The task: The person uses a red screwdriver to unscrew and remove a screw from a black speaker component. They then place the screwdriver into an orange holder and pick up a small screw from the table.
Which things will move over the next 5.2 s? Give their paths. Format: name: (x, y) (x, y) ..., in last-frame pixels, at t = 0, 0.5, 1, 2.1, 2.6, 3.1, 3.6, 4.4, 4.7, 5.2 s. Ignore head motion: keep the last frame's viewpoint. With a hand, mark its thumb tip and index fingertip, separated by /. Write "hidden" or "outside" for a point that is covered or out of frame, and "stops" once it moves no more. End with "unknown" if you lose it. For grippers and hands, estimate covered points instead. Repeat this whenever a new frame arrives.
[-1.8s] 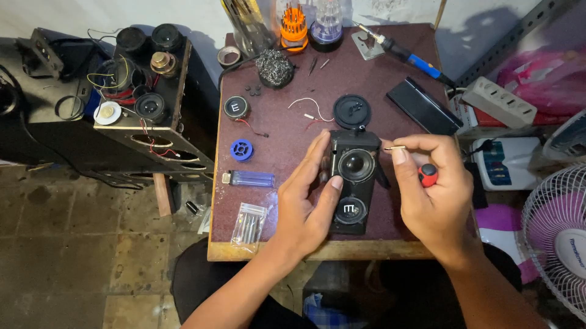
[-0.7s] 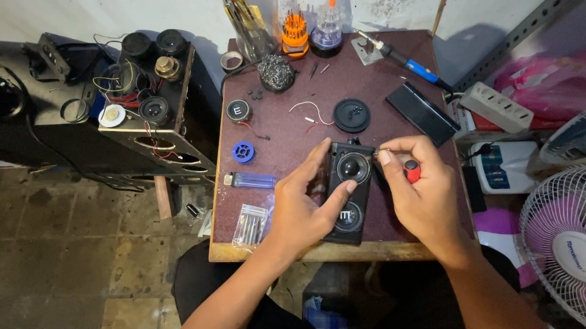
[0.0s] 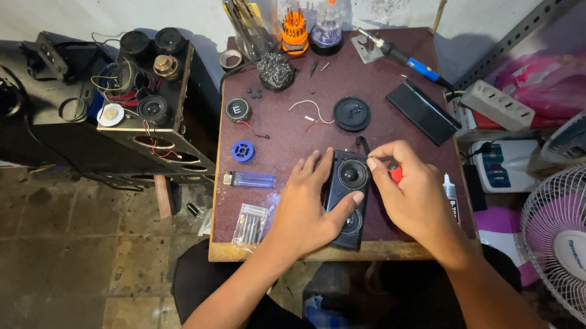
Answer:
short red screwdriver: (395, 173) (424, 165) (393, 179) (398, 151) (359, 145) (359, 142) (359, 143) (355, 150) (355, 148) (354, 145)
small silver screwdriver bit: (370, 157) (387, 152) (348, 173) (335, 176) hidden hidden hidden hidden hidden hidden
left hand: (361, 201)/(330, 151) (342, 175)/(338, 148) (347, 181)/(347, 179) (335, 180)/(341, 176) (322, 168)/(329, 167) (322, 169)/(330, 168) (324, 169)/(330, 168) (324, 175)/(330, 172) stops
right hand: (377, 159)/(374, 154) (390, 156)/(387, 154) (357, 172)/(351, 167) (394, 142)/(381, 116) (348, 145)/(353, 117) (346, 140)/(350, 117) (346, 143)/(351, 121) (377, 147)/(347, 129) (360, 140)/(347, 125) (367, 139)/(354, 118)

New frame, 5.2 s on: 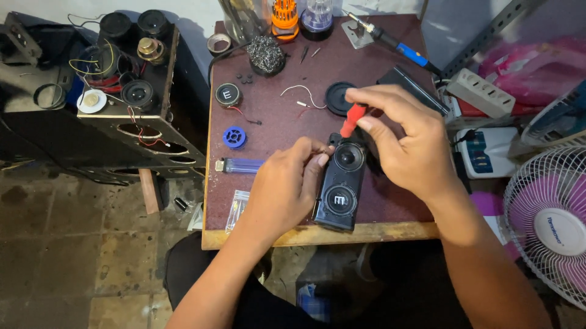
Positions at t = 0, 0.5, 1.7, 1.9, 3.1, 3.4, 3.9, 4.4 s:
short red screwdriver: (352, 122) (351, 123) (353, 123) (353, 126) (372, 135) (377, 125) (383, 117) (347, 147)
small silver screwdriver bit: hidden hidden hidden hidden (325, 144) (318, 139) (308, 127) (307, 135)
left hand: (322, 158)/(326, 154) (323, 158)/(325, 155) (322, 158)/(326, 153) (321, 158)/(325, 153) (321, 150)/(323, 146) (315, 148)/(321, 140) (306, 136)/(307, 130) (303, 133)/(306, 131)
right hand: (365, 115)/(351, 94) (355, 123)/(347, 98) (356, 128)/(349, 102) (366, 123)/(349, 108) (370, 128)/(370, 114) (375, 117)/(375, 104) (401, 104)/(401, 106) (349, 151)/(356, 137)

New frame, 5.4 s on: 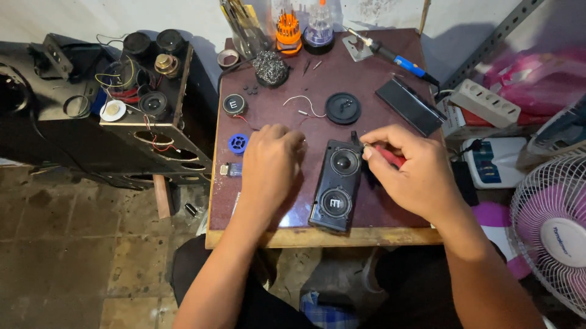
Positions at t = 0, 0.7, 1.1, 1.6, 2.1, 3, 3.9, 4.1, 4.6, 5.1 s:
black rectangular speaker: (337, 186) (337, 186) (337, 186) (337, 186) (337, 185) (352, 192) stops
short red screwdriver: (387, 155) (386, 155) (364, 168) (361, 169) (383, 158) (366, 172) stops
left hand: (300, 145)/(300, 144) (301, 147)/(301, 144) (323, 147)/(321, 136) (330, 146)/(327, 138) (326, 159)/(331, 118) (344, 181)/(331, 128) (344, 179)/(332, 128) (344, 180)/(333, 131) (345, 180)/(339, 138) (345, 179)/(339, 138)
right hand: (370, 151)/(363, 139) (368, 151)/(362, 141) (342, 157)/(340, 147) (337, 159)/(338, 151) (370, 162)/(368, 144) (352, 165)/(352, 159) stops

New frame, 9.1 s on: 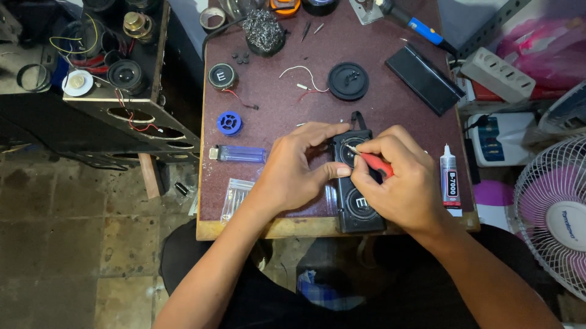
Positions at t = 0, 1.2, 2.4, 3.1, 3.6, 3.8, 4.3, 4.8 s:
left hand: (354, 169)/(349, 125) (355, 169)/(350, 125) (389, 189)/(330, 103) (405, 194)/(338, 104) (394, 193)/(334, 103) (395, 197)/(335, 107) (390, 195)/(332, 104) (395, 197)/(335, 109)
right hand: (359, 155)/(359, 150) (362, 154)/(360, 150) (383, 162)/(375, 131) (378, 163)/(373, 140) (373, 171)/(371, 143) (373, 171)/(368, 151) (368, 165)/(366, 154) (367, 163)/(364, 151)

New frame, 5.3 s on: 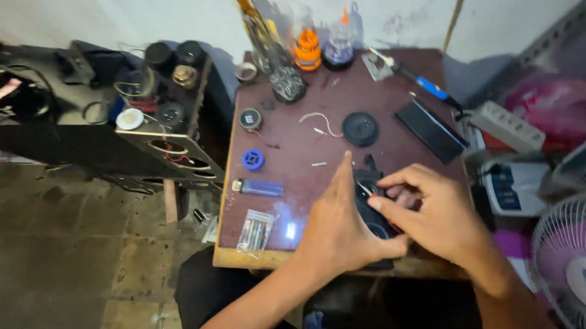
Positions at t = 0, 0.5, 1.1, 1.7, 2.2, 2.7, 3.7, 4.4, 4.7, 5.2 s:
short red screwdriver: (377, 197) (389, 213) stops
long screwdriver with translucent red handle: hidden outside outside outside (434, 9) (410, 104) (407, 108) (384, 152) (383, 156) hidden
right hand: (376, 200)/(381, 186) outside/(283, 0) outside outside outside (411, 94)/(402, 85) (408, 99)/(398, 89) (361, 135)/(419, 111) (379, 132)/(407, 131) (386, 142)/(429, 137)

